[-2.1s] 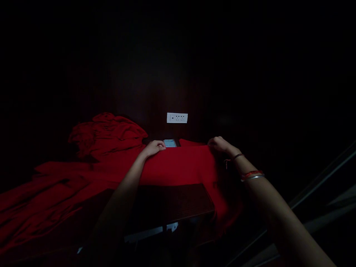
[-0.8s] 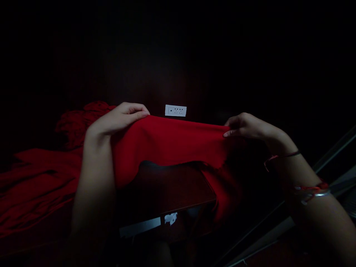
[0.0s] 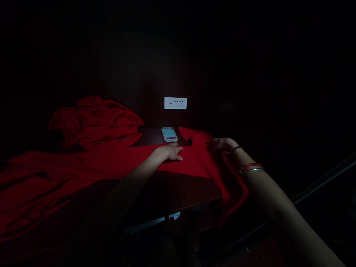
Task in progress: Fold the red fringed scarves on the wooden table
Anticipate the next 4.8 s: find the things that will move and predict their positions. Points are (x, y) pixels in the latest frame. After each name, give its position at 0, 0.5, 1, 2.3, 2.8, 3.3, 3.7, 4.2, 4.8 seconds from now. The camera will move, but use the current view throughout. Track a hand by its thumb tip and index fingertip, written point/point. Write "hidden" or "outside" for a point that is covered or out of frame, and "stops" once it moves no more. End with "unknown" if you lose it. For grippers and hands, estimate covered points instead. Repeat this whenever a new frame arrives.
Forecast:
red fringed scarf: (120, 162) (119, 162) (116, 163) (117, 163) (116, 164) (116, 163) (119, 163) (120, 164) (112, 164)
left hand: (182, 160)/(182, 150) (177, 165)/(173, 152) (172, 162)/(169, 151) (177, 162)/(176, 163) (174, 162)/(177, 163) (176, 164)/(177, 164) (177, 162)/(177, 161) (178, 165)/(176, 163) (152, 157)/(156, 152)
right hand: (212, 150)/(210, 148) (204, 137)/(206, 127) unknown

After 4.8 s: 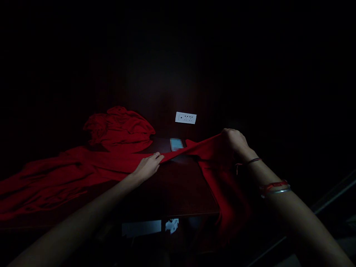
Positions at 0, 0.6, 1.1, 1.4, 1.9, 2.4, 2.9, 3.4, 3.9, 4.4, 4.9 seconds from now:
red fringed scarf: (125, 164) (118, 164) (122, 166) (124, 169) (125, 170) (128, 171) (129, 172) (128, 171) (128, 171) (127, 167) (126, 166)
left hand: (158, 163)/(163, 159) (154, 163)/(151, 167) (162, 175)/(160, 169) (173, 176)/(175, 167) (170, 166)/(171, 169) (176, 165)/(176, 166) (178, 165)/(176, 166) (177, 163)/(175, 166) (176, 166)/(175, 166) (173, 165)/(173, 166) (166, 164)/(167, 164)
right hand: (227, 136)/(222, 135) (225, 144)/(222, 146) (216, 159)/(215, 161) (208, 159)/(206, 158) (182, 168)/(180, 166) (184, 163)/(183, 165) (181, 163)/(181, 165) (186, 164)/(186, 167) (183, 164)/(182, 166) (178, 169)/(176, 165) (179, 166)/(178, 164)

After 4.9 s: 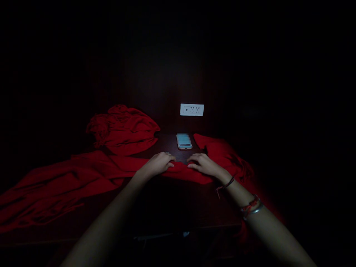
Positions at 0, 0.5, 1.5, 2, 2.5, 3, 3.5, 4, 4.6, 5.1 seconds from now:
red fringed scarf: (128, 169) (128, 167) (126, 167) (126, 167) (126, 168) (126, 167) (126, 167) (118, 167) (124, 168) (123, 169)
left hand: (173, 164)/(174, 164) (174, 161)/(174, 160) (173, 161)/(176, 163) (174, 159)/(175, 161) (174, 160)/(175, 161) (173, 158)/(174, 159) (176, 160)/(179, 157) (164, 159)/(164, 155) (167, 158)/(171, 152) (170, 162)/(170, 163)
right hand: (188, 166)/(186, 163) (184, 162)/(185, 162) (182, 164)/(181, 163) (182, 165)/(182, 161) (183, 165)/(182, 159) (185, 162)/(185, 162) (182, 161)/(182, 162) (187, 157)/(187, 159) (188, 156)/(188, 158) (189, 155)/(189, 157)

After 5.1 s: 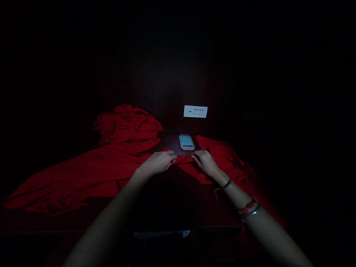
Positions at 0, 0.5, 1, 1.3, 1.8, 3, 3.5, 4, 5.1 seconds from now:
left hand: (173, 162)/(173, 163) (174, 156)/(173, 156) (175, 156)/(173, 157) (174, 155)/(173, 156) (177, 158)/(179, 154) (176, 156)/(174, 156) (173, 153)/(172, 154) (176, 157)/(179, 159) (175, 157)/(173, 157)
right hand: (192, 156)/(192, 158) (192, 156)/(191, 158) (187, 164)/(187, 161) (190, 159)/(189, 159) (187, 160)/(188, 161) (189, 159)/(188, 159) (190, 157)/(190, 159) (184, 166)/(183, 160) (189, 159)/(189, 159)

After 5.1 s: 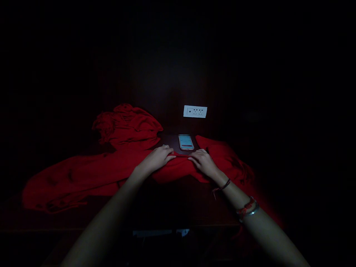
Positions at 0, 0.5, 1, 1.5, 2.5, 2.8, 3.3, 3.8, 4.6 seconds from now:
left hand: (174, 156)/(172, 156) (179, 159)/(179, 160) (172, 155)/(172, 154) (171, 158)/(170, 159) (176, 157)/(179, 159) (179, 157)/(180, 159) (177, 154)/(179, 152) (165, 152)/(164, 151) (181, 158)/(179, 157)
right hand: (189, 159)/(188, 159) (184, 163)/(184, 163) (189, 158)/(189, 159) (189, 160)/(188, 158) (186, 159)/(184, 159) (185, 160)/(184, 158) (191, 155)/(188, 155) (198, 153)/(195, 153) (186, 160)/(183, 159)

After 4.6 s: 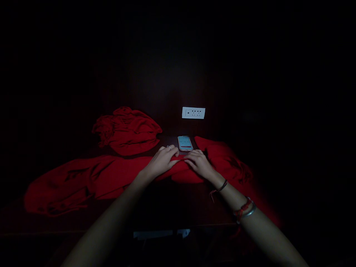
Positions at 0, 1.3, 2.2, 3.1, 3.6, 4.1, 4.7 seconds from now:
red fringed scarf: (128, 172) (128, 174) (121, 173) (140, 144) (143, 173) (147, 203) (148, 208)
left hand: (179, 159)/(177, 158) (178, 159)/(179, 159) (164, 159)/(167, 159) (26, 106)/(34, 105) (57, 174)/(24, 181) (93, 157)/(93, 149) (181, 147)/(178, 146)
right hand: (185, 161)/(182, 160) (186, 160)/(185, 161) (190, 158)/(188, 158) (230, 128)/(227, 127) (234, 150)/(232, 150) (226, 146)/(223, 147) (189, 140)/(188, 135)

